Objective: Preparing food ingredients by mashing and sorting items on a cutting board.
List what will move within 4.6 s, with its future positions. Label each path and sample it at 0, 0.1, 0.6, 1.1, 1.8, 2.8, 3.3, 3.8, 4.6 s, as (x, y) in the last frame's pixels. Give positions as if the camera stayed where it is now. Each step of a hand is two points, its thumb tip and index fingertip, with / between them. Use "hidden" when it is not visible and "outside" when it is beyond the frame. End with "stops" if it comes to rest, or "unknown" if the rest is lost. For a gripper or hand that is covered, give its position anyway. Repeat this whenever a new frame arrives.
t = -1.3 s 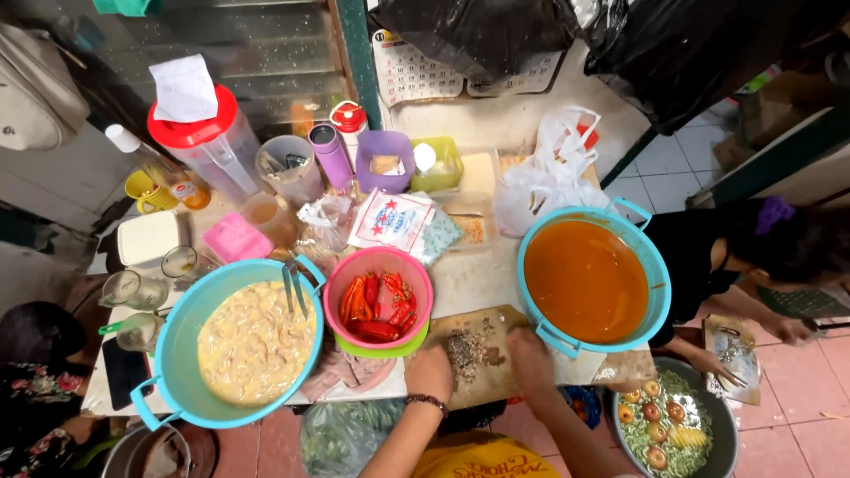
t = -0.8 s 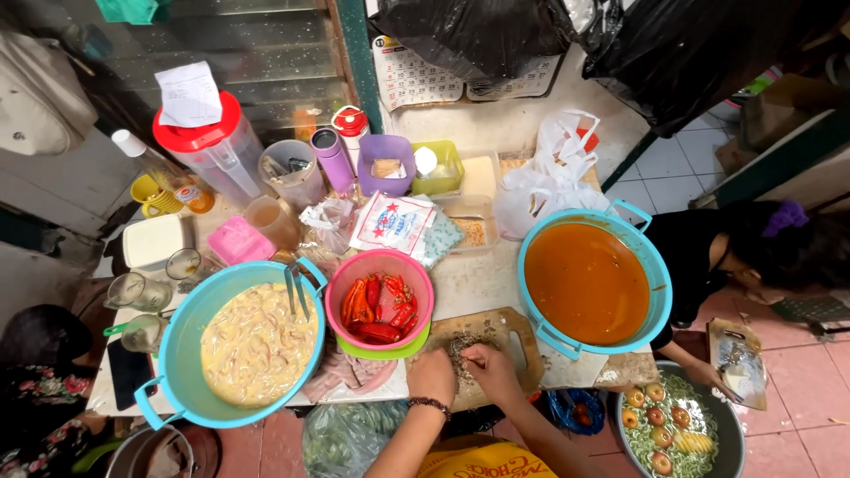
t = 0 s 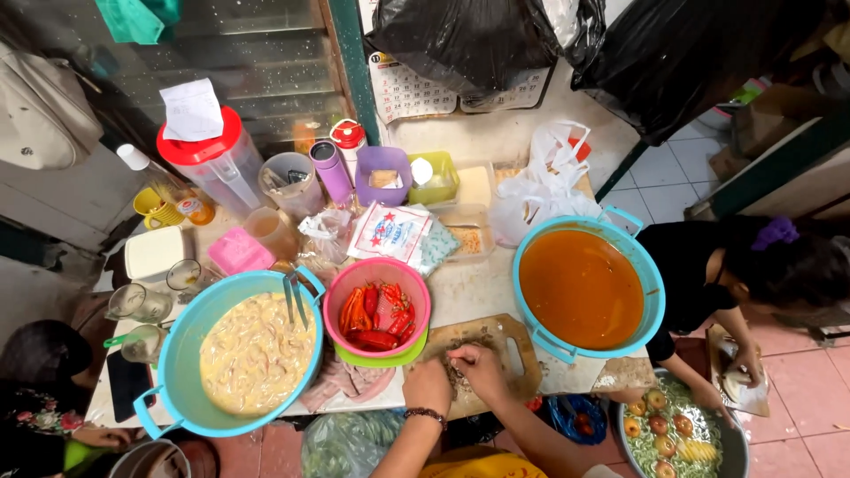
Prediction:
right hand: (452, 360)/(449, 354) (457, 361)/(455, 354) (460, 358)/(459, 354) (463, 367)/(461, 364) (461, 370)/(459, 363) (459, 369)/(458, 368) (458, 364)/(457, 360) (461, 368)/(462, 357) (437, 313)/(434, 316)

